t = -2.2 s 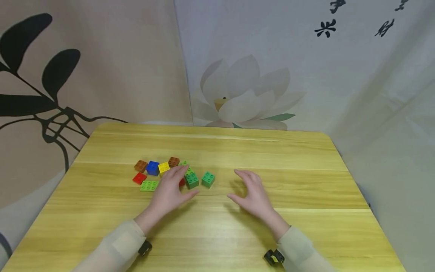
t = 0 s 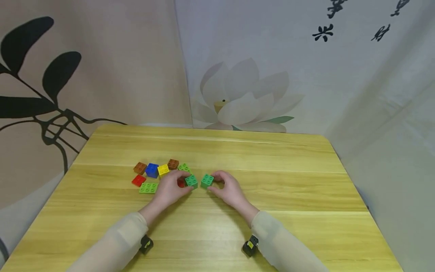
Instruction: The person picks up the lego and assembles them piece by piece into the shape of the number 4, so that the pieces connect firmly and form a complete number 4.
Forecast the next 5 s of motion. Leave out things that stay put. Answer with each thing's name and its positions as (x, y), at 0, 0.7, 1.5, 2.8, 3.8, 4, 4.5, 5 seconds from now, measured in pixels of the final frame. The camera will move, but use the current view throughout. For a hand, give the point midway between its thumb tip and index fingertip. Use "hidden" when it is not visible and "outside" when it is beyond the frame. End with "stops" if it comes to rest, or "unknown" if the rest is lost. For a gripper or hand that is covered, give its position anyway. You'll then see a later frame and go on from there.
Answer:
green square brick: (192, 181) (199, 182) (214, 182) (222, 180) stops
green square brick: (207, 181) (219, 186) (221, 187) stops
left hand: (188, 181) (196, 182) (212, 180) (220, 179) stops
right hand: (205, 182) (218, 186) stops

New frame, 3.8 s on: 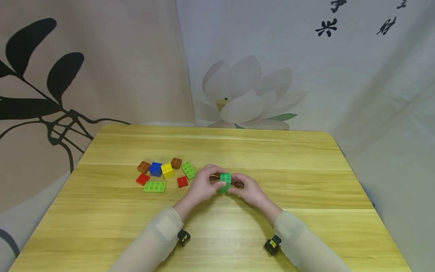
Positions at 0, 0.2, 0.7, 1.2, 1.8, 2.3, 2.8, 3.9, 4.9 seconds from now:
left hand: (223, 178) (222, 178) (222, 178) (223, 178) (217, 174) (202, 168) (187, 173) (155, 181) (157, 187)

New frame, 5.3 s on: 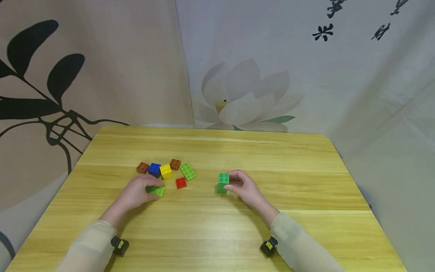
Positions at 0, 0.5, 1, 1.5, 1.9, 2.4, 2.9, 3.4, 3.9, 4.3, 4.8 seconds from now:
lime green rectangular plate: (156, 190) (157, 189) (161, 188) (175, 187) (192, 186) (208, 181) (217, 175) (220, 176) stops
left hand: (158, 191) (161, 191) (165, 189) (180, 187) (196, 187) (210, 181) (220, 176) (223, 176) stops

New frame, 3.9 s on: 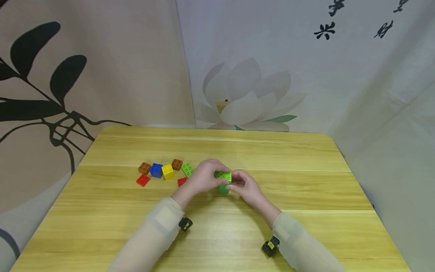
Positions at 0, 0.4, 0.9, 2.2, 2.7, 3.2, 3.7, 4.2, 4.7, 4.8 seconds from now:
left hand: (226, 177) (226, 176) (225, 177) (225, 177) (225, 177) (226, 178) (220, 173) (208, 171) (188, 170) (185, 171)

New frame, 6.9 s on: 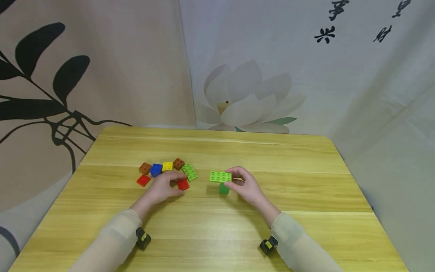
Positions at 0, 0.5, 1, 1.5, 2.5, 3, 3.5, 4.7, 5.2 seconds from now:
red square plate: (184, 184) (183, 186) (183, 186) (184, 185) (213, 172) (212, 170) (205, 174) (199, 180) (194, 191)
left hand: (182, 184) (181, 186) (181, 186) (183, 185) (212, 172) (211, 169) (203, 174) (197, 180) (192, 183)

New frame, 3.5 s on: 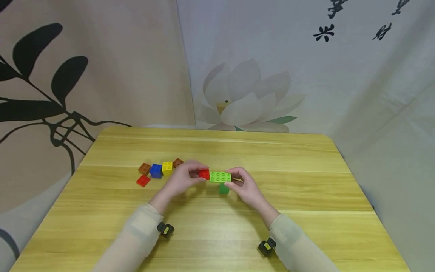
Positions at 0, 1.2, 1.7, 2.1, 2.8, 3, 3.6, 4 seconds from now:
red square plate: (204, 175) (198, 180) (193, 191) stops
left hand: (203, 174) (197, 180) (191, 183) (189, 173) (189, 169) (189, 172) (187, 175) (190, 173)

